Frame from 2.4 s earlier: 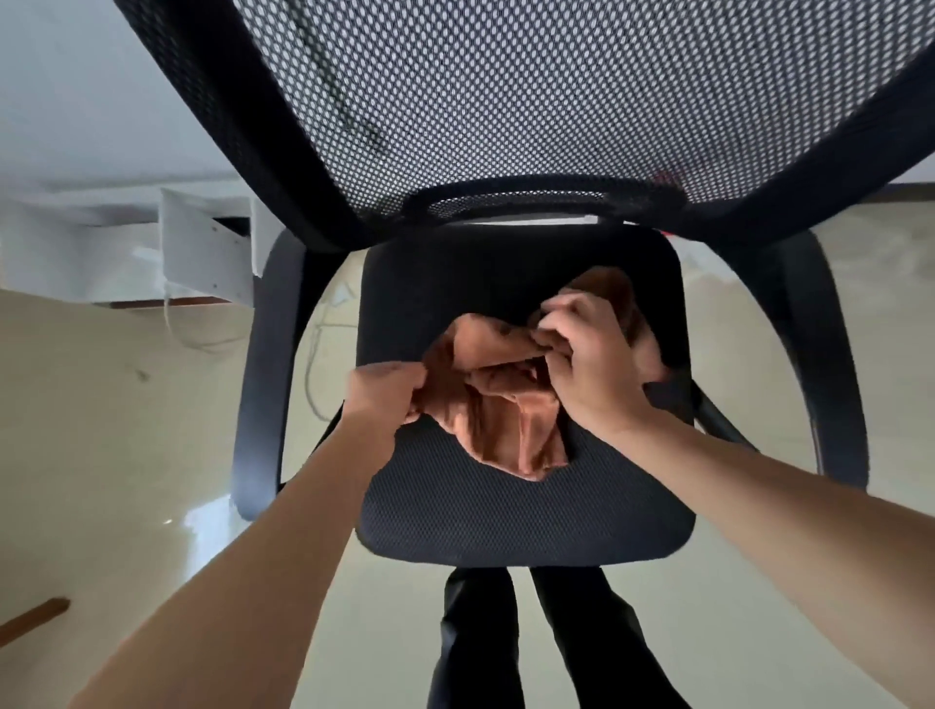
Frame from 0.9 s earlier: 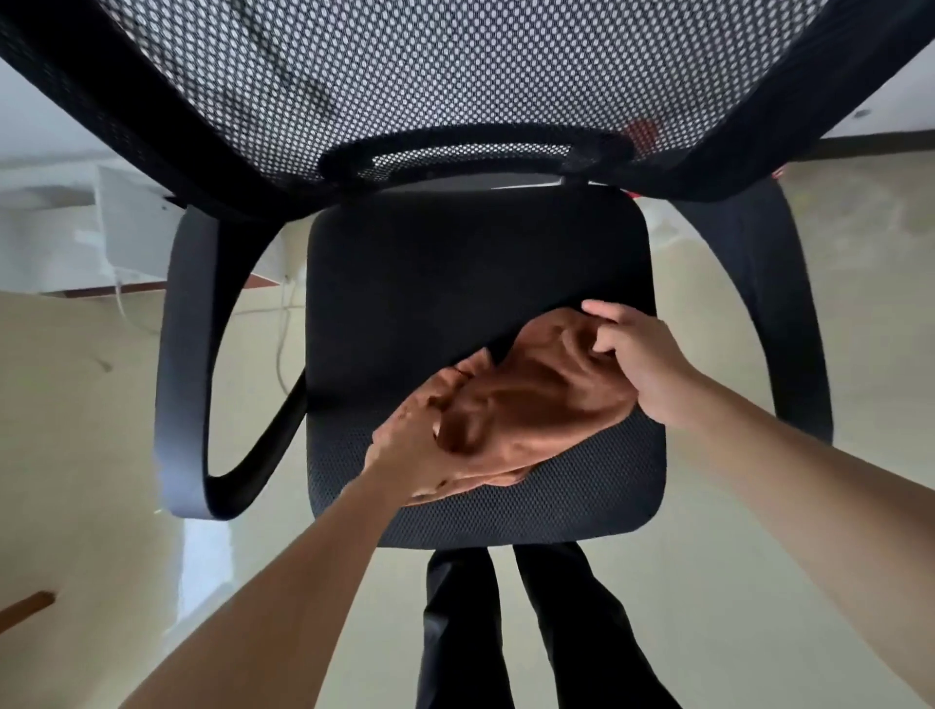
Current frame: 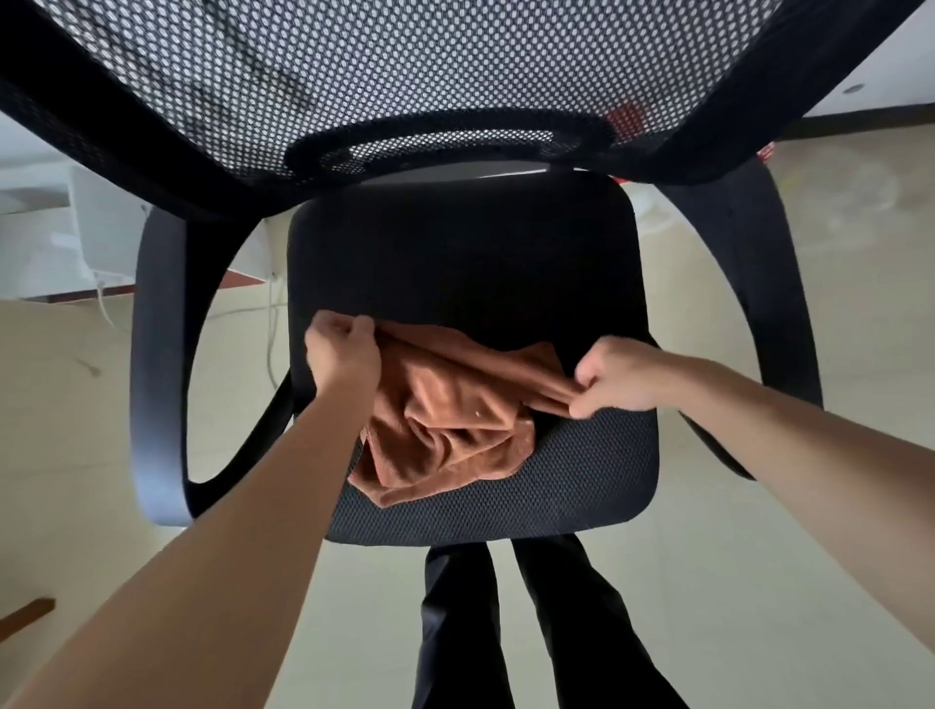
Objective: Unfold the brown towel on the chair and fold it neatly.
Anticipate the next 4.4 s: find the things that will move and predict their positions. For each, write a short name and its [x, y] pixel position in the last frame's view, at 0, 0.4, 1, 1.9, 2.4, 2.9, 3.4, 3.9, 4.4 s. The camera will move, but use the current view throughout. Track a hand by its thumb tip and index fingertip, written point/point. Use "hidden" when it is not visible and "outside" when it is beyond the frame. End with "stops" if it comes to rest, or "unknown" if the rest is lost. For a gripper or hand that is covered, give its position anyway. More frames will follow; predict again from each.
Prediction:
brown towel: [450, 409] [457, 343] [495, 342] [490, 385] [466, 351] [460, 352] [448, 347] [446, 348] [474, 395]
left hand: [356, 319]/[356, 323] [302, 269]/[304, 275] [422, 407]/[431, 414] [415, 287]/[384, 283] [328, 232]/[328, 239] [326, 395]/[334, 418] [349, 416]/[348, 430] [396, 492]/[376, 502] [356, 548]/[353, 546]
right hand: [577, 417]/[599, 410] [590, 206]/[596, 210] [544, 317]/[526, 348] [597, 287]/[615, 292] [582, 193]/[590, 205] [592, 390]/[588, 394] [515, 286]/[522, 299] [491, 441]/[497, 453] [651, 499]/[635, 496]

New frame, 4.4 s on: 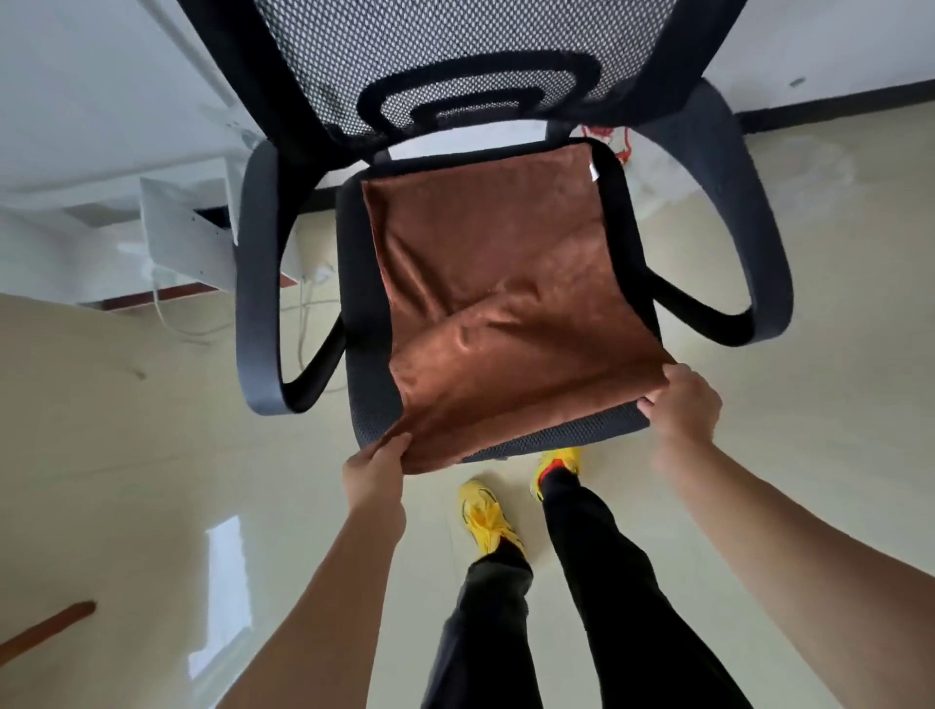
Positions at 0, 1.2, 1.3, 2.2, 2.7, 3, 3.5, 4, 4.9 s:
brown towel: [504, 307] [507, 329] [507, 330] [523, 393] [510, 327] [506, 308] [516, 317] [529, 344] [563, 522]
left hand: [412, 441]/[410, 436] [458, 474]/[433, 454] [462, 476]/[439, 455] [424, 562]/[418, 579] [406, 369]/[405, 374] [438, 435]/[426, 451] [440, 480]/[440, 481] [420, 509]/[424, 501] outside
right hand: [662, 375]/[648, 375] [597, 445]/[607, 422] [590, 446]/[600, 424] [670, 547]/[682, 568] [630, 337]/[635, 331] [625, 389]/[638, 392] [649, 409]/[647, 407] [657, 428]/[672, 430] [755, 641]/[750, 641]

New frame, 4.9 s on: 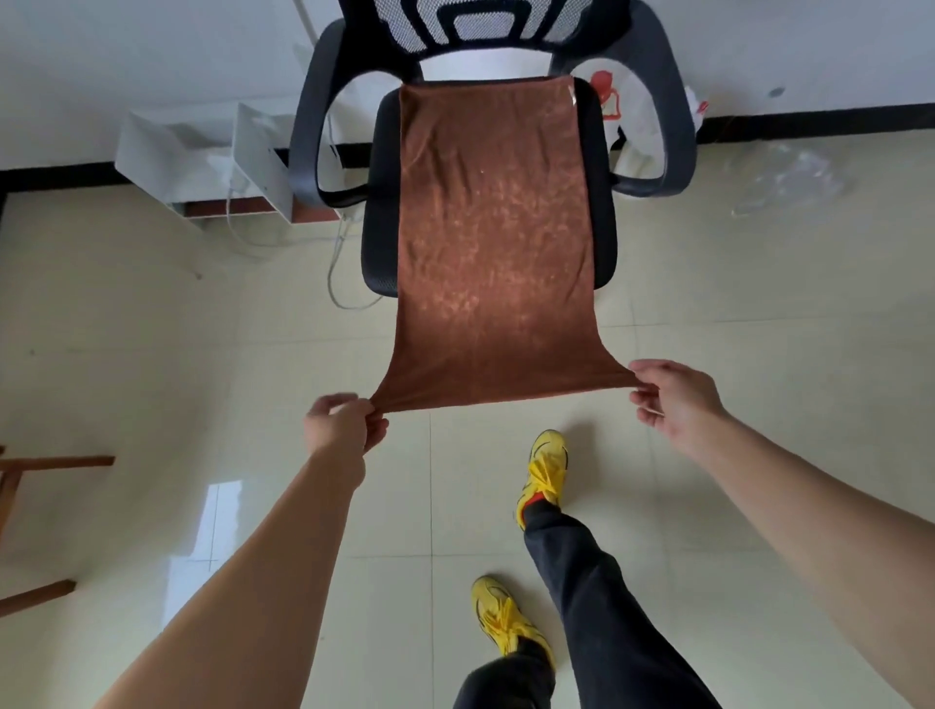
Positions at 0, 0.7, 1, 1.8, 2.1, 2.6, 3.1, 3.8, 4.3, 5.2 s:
brown towel: [497, 256] [499, 159] [498, 154] [496, 194] [491, 173] [492, 174] [492, 183] [488, 198] stops
left hand: [365, 411]/[362, 403] [378, 146]/[384, 145] [390, 89]/[397, 88] [408, 96]/[401, 99] [405, 116]/[391, 117] [404, 257]/[395, 267] [412, 268]/[407, 269] [385, 244]/[393, 237] [400, 162]/[399, 168] [459, 210]/[459, 212]
right hand: [639, 377]/[632, 367] [606, 112]/[602, 115] [601, 66]/[600, 79] [570, 78]/[572, 85] [570, 96]/[585, 94] [585, 238]/[599, 243] [587, 255]/[594, 256] [598, 225]/[596, 210] [574, 153]/[576, 154] [507, 208]/[505, 211]

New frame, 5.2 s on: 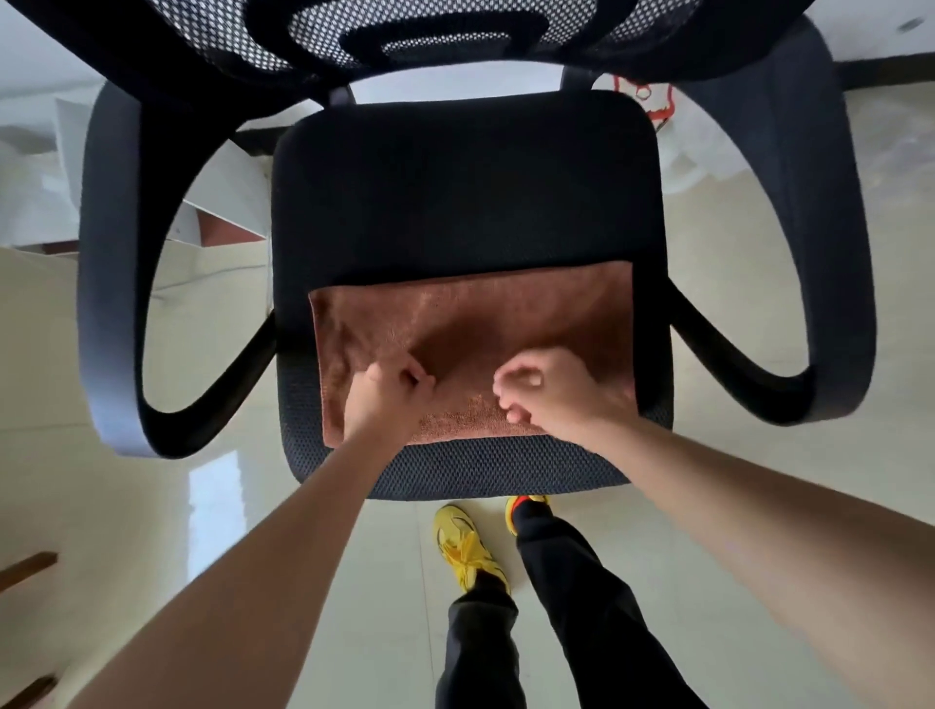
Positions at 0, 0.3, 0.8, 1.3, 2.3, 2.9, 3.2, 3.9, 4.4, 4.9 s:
brown towel: [476, 348] [475, 359] [479, 357] [465, 360] [400, 363] [416, 360] [476, 364] [451, 407] [440, 428] [448, 421]
left hand: [426, 376]/[425, 379] [386, 427]/[366, 425] [461, 353]/[453, 296] [373, 360]/[365, 336] [360, 341]/[374, 309] [392, 435]/[386, 428] [442, 292]/[441, 328] [383, 397]/[393, 349] [381, 400]/[378, 350] [408, 414]/[452, 351]
right hand: [503, 383]/[500, 386] [579, 401]/[581, 400] [589, 357]/[630, 347] [533, 345]/[553, 299] [419, 399]/[416, 404] [459, 412]/[484, 406] [512, 382]/[560, 342] [565, 462]/[533, 446] [498, 468]/[495, 464] [473, 457]/[494, 417]

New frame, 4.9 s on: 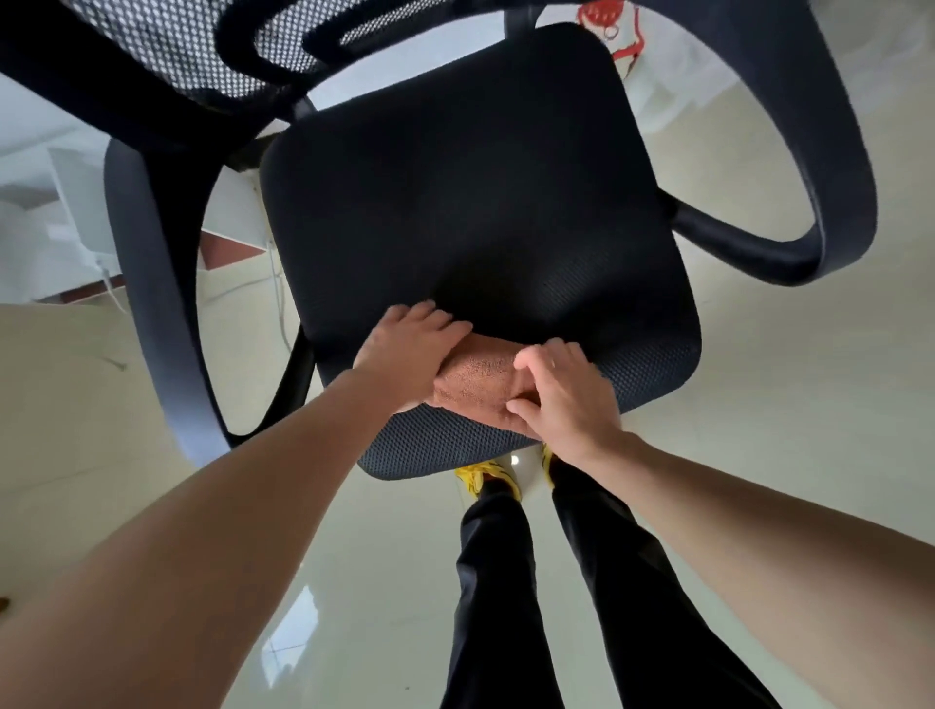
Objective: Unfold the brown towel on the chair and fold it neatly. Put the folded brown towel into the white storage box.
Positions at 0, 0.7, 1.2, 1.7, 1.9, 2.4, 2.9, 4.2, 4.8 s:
brown towel: [479, 380] [745, 619] outside hidden hidden hidden hidden outside outside
left hand: [441, 379]/[472, 313] [629, 582]/[648, 556] outside unknown
right hand: [509, 407]/[523, 367] [799, 640]/[814, 599] outside unknown

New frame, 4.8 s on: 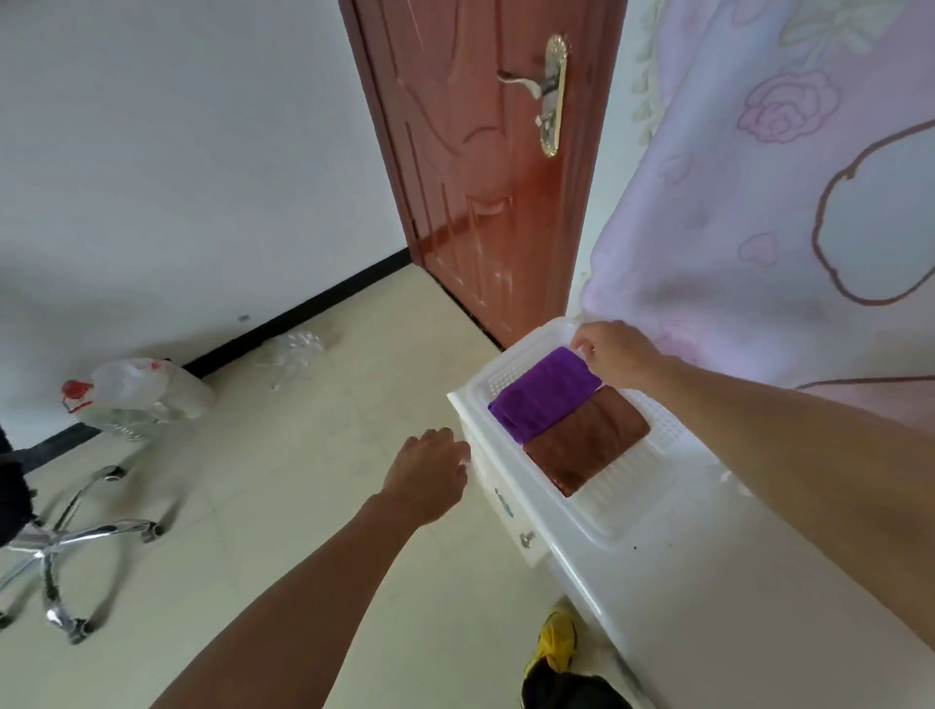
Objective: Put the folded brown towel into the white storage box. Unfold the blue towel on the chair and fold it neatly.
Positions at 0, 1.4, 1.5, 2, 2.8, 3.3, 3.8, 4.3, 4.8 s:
left hand: [464, 460]/[470, 452] outside unknown
right hand: [591, 352]/[573, 350] outside outside unknown

